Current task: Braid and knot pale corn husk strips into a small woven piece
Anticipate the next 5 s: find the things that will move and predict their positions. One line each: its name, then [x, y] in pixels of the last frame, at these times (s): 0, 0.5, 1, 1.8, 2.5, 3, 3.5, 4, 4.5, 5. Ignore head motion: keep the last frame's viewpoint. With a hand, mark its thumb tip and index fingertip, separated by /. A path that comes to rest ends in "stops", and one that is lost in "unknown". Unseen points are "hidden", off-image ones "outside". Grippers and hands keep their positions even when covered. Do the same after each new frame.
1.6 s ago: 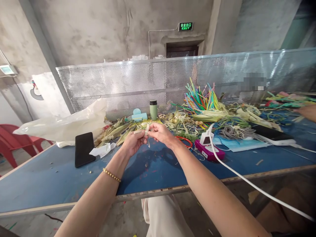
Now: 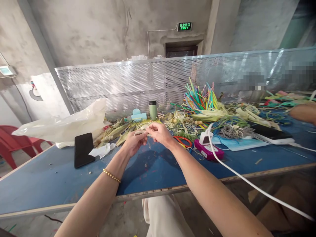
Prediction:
left hand: [149, 133]/[147, 135] [151, 133]/[148, 135] [148, 133]/[146, 135] [152, 137]/[149, 140] [153, 138]/[150, 141] [149, 134]/[146, 136] [150, 135]/[146, 138] [148, 133]/[146, 136] [146, 133]/[143, 135] [144, 134]/[141, 135]
right hand: [145, 128]/[149, 132] [147, 126]/[151, 131] [149, 125]/[152, 129] [147, 132]/[146, 134] [147, 130]/[147, 133] [146, 131]/[150, 134] [148, 131]/[152, 135] [144, 133]/[149, 137] [144, 135]/[147, 137] [145, 137]/[145, 137]

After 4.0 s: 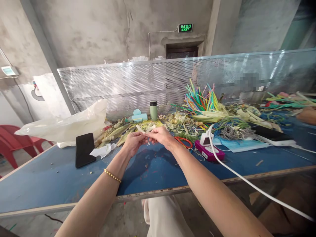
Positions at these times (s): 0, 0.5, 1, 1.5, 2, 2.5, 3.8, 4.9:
left hand: [149, 134]/[147, 137] [147, 133]/[144, 136] [145, 134]/[141, 135] [146, 132]/[144, 134] [145, 132]/[145, 133] [147, 132]/[144, 134] [144, 132]/[140, 133] [148, 132]/[144, 137]
right hand: [145, 133]/[150, 138] [145, 136]/[148, 138] [146, 138]/[146, 137] [146, 135]/[148, 138] [151, 128]/[151, 130] [145, 134]/[150, 141] [144, 139]/[148, 142] [145, 136]/[146, 141]

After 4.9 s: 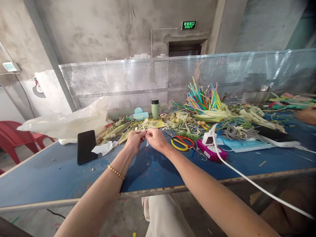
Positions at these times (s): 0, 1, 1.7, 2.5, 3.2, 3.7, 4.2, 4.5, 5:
right hand: [146, 134]/[148, 139] [146, 136]/[146, 140] [146, 138]/[146, 141] [148, 128]/[149, 130] [148, 131]/[149, 134] [148, 128]/[151, 133] stops

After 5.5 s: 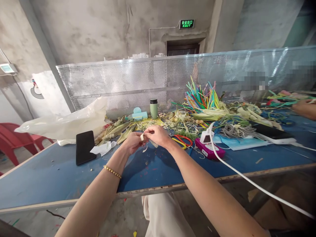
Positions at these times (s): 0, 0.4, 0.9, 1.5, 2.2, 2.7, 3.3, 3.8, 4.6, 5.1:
pale corn husk braid: [145, 136] [150, 139] [150, 139] [146, 130] [145, 130] [145, 130] [144, 131] [145, 130] [144, 131] [148, 134]
left hand: [152, 139]/[148, 139] [153, 138]/[150, 138] [152, 140]/[150, 139] [147, 130]/[146, 130] [150, 131]/[146, 132] [150, 133]/[147, 132] [143, 131]/[144, 130] [147, 132]/[145, 131] [147, 132]/[144, 133] [151, 135]/[150, 134]
right hand: [146, 134]/[145, 136] [147, 131]/[148, 135] [147, 132]/[147, 135] [151, 125]/[151, 124] [148, 131]/[149, 134] [149, 132]/[149, 134] [150, 127]/[151, 133] [147, 133]/[148, 137] [148, 134]/[150, 139] [150, 128]/[151, 132]

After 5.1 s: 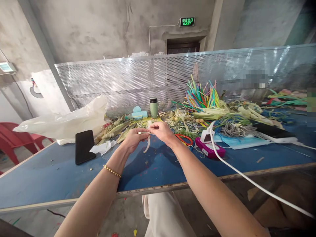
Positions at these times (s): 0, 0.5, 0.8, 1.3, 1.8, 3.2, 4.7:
right hand: [149, 127]/[151, 131] [149, 128]/[151, 131] [150, 128]/[151, 131] [149, 132]/[147, 130] [149, 131]/[152, 133] [147, 135]/[145, 133] [146, 130]/[148, 133]

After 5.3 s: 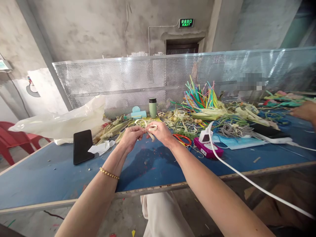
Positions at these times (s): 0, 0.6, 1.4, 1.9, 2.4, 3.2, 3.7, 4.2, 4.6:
left hand: [148, 132]/[144, 135] [148, 129]/[147, 132] [150, 132]/[147, 136] [151, 132]/[149, 135] [151, 133]/[148, 134] [148, 131]/[151, 131] [150, 130]/[148, 132] stops

